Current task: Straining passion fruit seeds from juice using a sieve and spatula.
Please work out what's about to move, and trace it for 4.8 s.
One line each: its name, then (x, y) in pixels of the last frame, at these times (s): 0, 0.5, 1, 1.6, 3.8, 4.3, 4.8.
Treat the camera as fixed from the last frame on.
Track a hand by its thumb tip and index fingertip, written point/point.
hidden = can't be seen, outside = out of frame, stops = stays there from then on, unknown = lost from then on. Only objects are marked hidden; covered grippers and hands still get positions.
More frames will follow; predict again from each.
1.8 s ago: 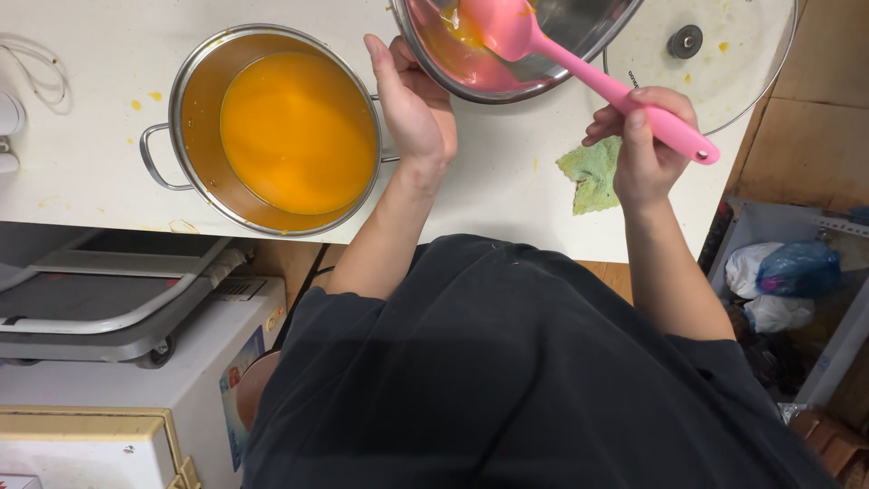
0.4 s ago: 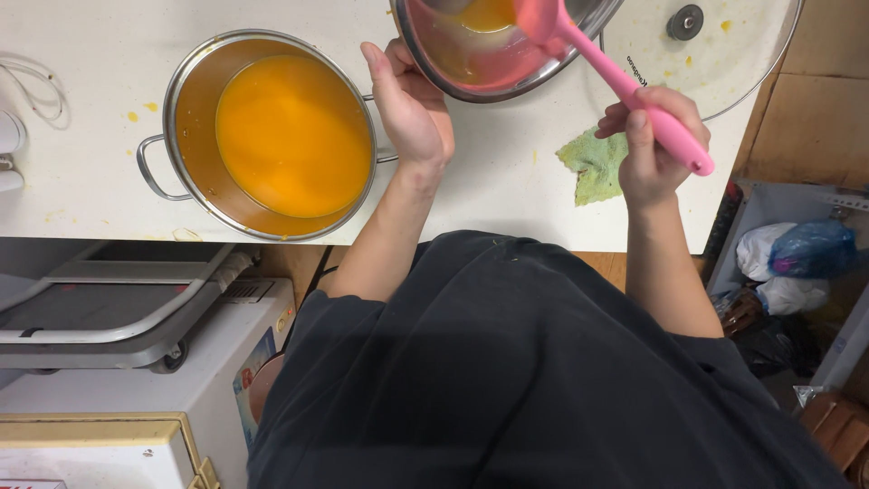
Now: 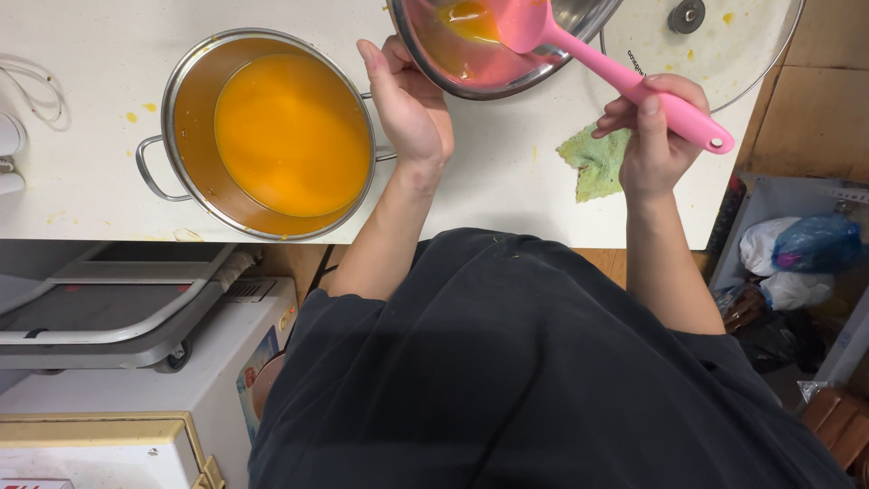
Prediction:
pink silicone spatula: (604, 68) (596, 59) (569, 61) (581, 41) hidden hidden (603, 42)
stainless steel mixing bowl: (502, 19) (496, 19) (506, 21) (508, 23) (517, 45) (519, 46) (507, 46)
right hand: (653, 99)/(650, 88) (660, 81)/(649, 69) (641, 78)/(624, 68) (664, 72)/(648, 58) unknown

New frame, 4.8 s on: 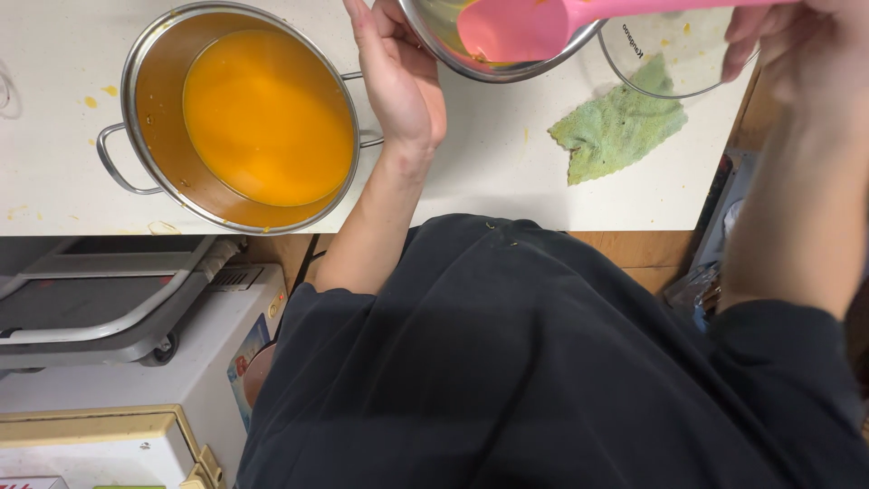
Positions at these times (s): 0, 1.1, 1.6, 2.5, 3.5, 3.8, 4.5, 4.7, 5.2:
pink silicone spatula: (604, 8) (593, 62) (577, 60) (614, 48) (577, 70) (653, 51) outside outside outside
stainless steel mixing bowl: (502, 14) outside outside outside outside outside outside outside (350, 20)
left hand: (348, 12)/(416, 22) (375, 13)/(435, 27) (394, 21)/(449, 26) (366, 54)/(435, 44) (401, 61)/(464, 46) (381, 58)/(445, 47) (273, 123)/(331, 83) (274, 130)/(330, 88) (269, 174)/(319, 133)
right hand: outside/(809, 23) (699, 80)/(674, 81) (682, 95)/(661, 94) (688, 100)/(677, 94) (680, 124)/(661, 117) (744, 115)/(715, 117) (703, 5)/outside (759, 18)/outside (766, 7)/(739, 0)

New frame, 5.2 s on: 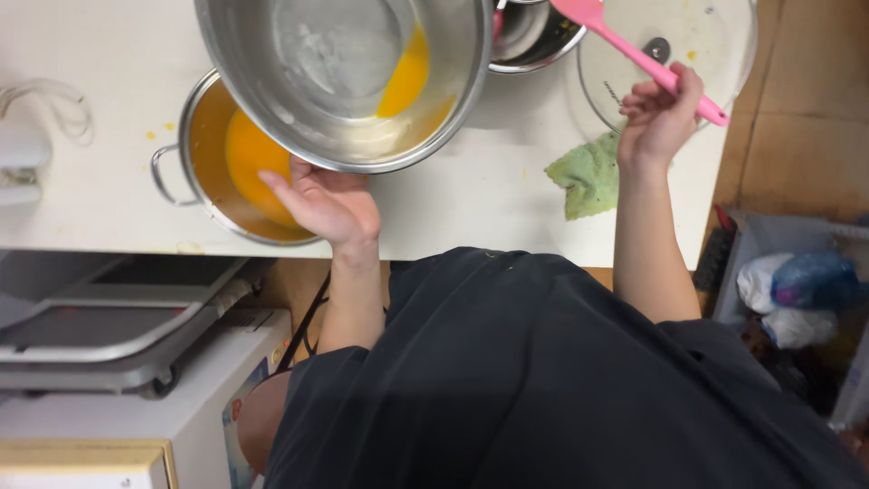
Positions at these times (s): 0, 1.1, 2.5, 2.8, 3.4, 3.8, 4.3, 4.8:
pink silicone spatula: (627, 50) (584, 88) (585, 83) (397, 67) (203, 66) (208, 59) outside outside
stainless steel mixing bowl: (344, 54) (206, 176) (185, 157) (161, 145) (93, 83) (71, 36) (76, 22) (47, 13)
left hand: (262, 176)/(310, 144) (235, 178)/(229, 195) (223, 185)/(218, 197) (92, 173)/(112, 186) outside outside outside outside
right hand: (691, 69)/(670, 64) (645, 107)/(631, 101) (650, 107)/(636, 97) (470, 82)/(452, 63) (266, 51)/(247, 48) (274, 65)/(264, 37) outside (178, 13)/outside

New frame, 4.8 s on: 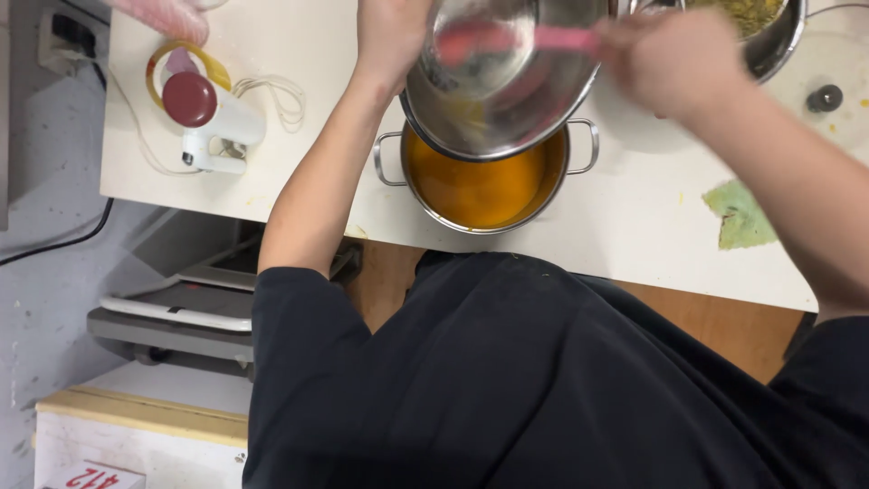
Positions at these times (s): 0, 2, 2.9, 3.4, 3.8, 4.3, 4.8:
pink silicone spatula: (550, 39) (570, 98) (520, 94) (534, 100) (536, 130) (549, 91) (523, 84)
stainless steel mixing bowl: (500, 57) (529, 50) (532, 48) (541, 49) (533, 54) (524, 55) (515, 59)
left hand: outside/(429, 3) (462, 14)/(432, 51) (452, 13)/(424, 55) (431, 13)/(406, 54) (423, 12)/(407, 49) (441, 46)/(415, 82) (410, 53)/(403, 89)
right hand: (620, 54)/(621, 42) (619, 134)/(620, 127) (573, 131)/(574, 130) (585, 133)/(587, 125) (591, 151)/(593, 144) (595, 146)/(593, 127) (581, 149)/(572, 119)

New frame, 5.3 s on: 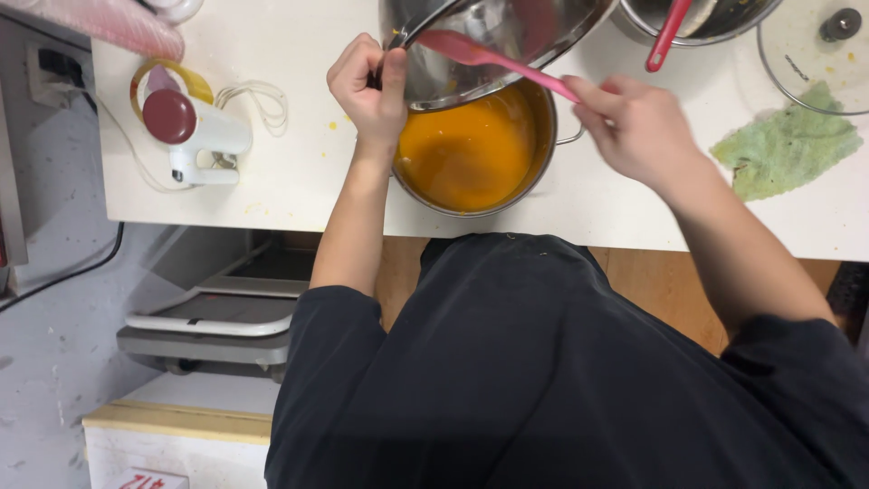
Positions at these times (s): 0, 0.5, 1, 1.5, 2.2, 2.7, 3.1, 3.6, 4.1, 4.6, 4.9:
pink silicone spatula: (505, 62) (559, 72) (538, 157) (571, 163) (654, 150) (805, 151) (836, 118) stops
stainless steel mixing bowl: (496, 30) (489, 27) (507, 36) (487, 49) (620, 103) (724, 159) (736, 140) (767, 138) stops
red-handled sieve with passion fruit seeds: (680, 8) (680, 8) (680, 8) (680, 8) (680, 8) (680, 8) (680, 8) (680, 8) outside outside outside
left hand: (399, 53)/(379, 83) (421, 58)/(399, 91) (445, 83)/(415, 104) (431, 92)/(407, 126) (497, 115)/(515, 115) (618, 153)/(641, 155) (628, 161)/(643, 168) (719, 38)/(698, 7) (703, 13)/(680, 17) (735, 22)/(709, 28) (725, 123)/(698, 122)
right hand: (576, 114)/(567, 88) (604, 142)/(599, 121) (588, 196)/(579, 181) (610, 206)/(604, 189) (709, 192)/(726, 165) (852, 178)/(849, 176) (838, 132)/(839, 125) outside outside outside outside

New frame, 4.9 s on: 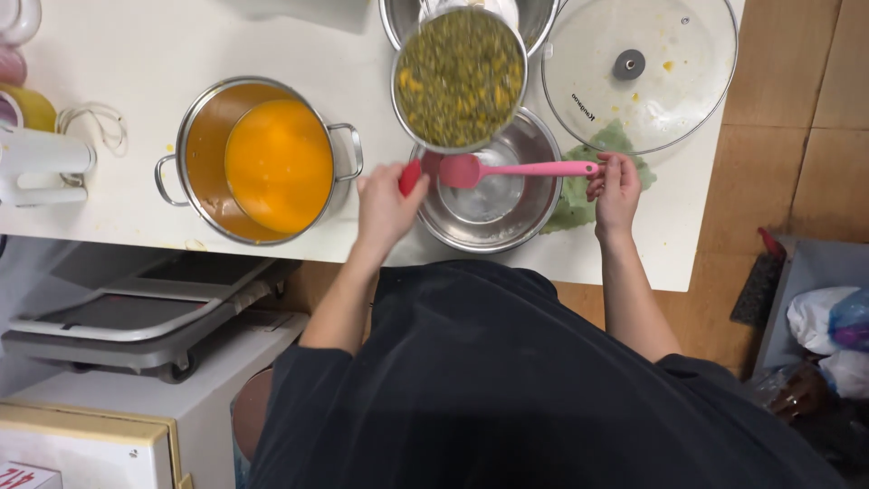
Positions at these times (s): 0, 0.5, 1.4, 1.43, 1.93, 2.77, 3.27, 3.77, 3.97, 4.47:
pink silicone spatula: (519, 170) (542, 185) (567, 230) (567, 231) (585, 236) (605, 233) (576, 104) (465, 39) (424, 16) (477, 123)
red-handled sieve with passion fruit seeds: (459, 79) (476, 171) (473, 162) (472, 164) (476, 169) (479, 155) (469, 177) stops
larger stainless steel bowl: (468, 8) (468, 8) (468, 8) (468, 8) (468, 8) (468, 8) (468, 8) (457, 37) (449, 29) (472, 97)
left hand: (427, 177)/(412, 175) (444, 251)/(434, 251) (459, 237)/(448, 236) (459, 237)/(448, 236) (463, 240)/(453, 239) (475, 243)/(462, 225) (420, 133)/(402, 118) (377, 28)/(390, 41) (363, 28)/(377, 38) (370, 122)/(396, 101)
right hand: (613, 157)/(600, 155) (584, 167)/(579, 159) (633, 216)/(629, 209) (636, 217)/(632, 211) (668, 220)/(662, 213) (714, 231)/(706, 222) (721, 86)/(705, 76) unknown

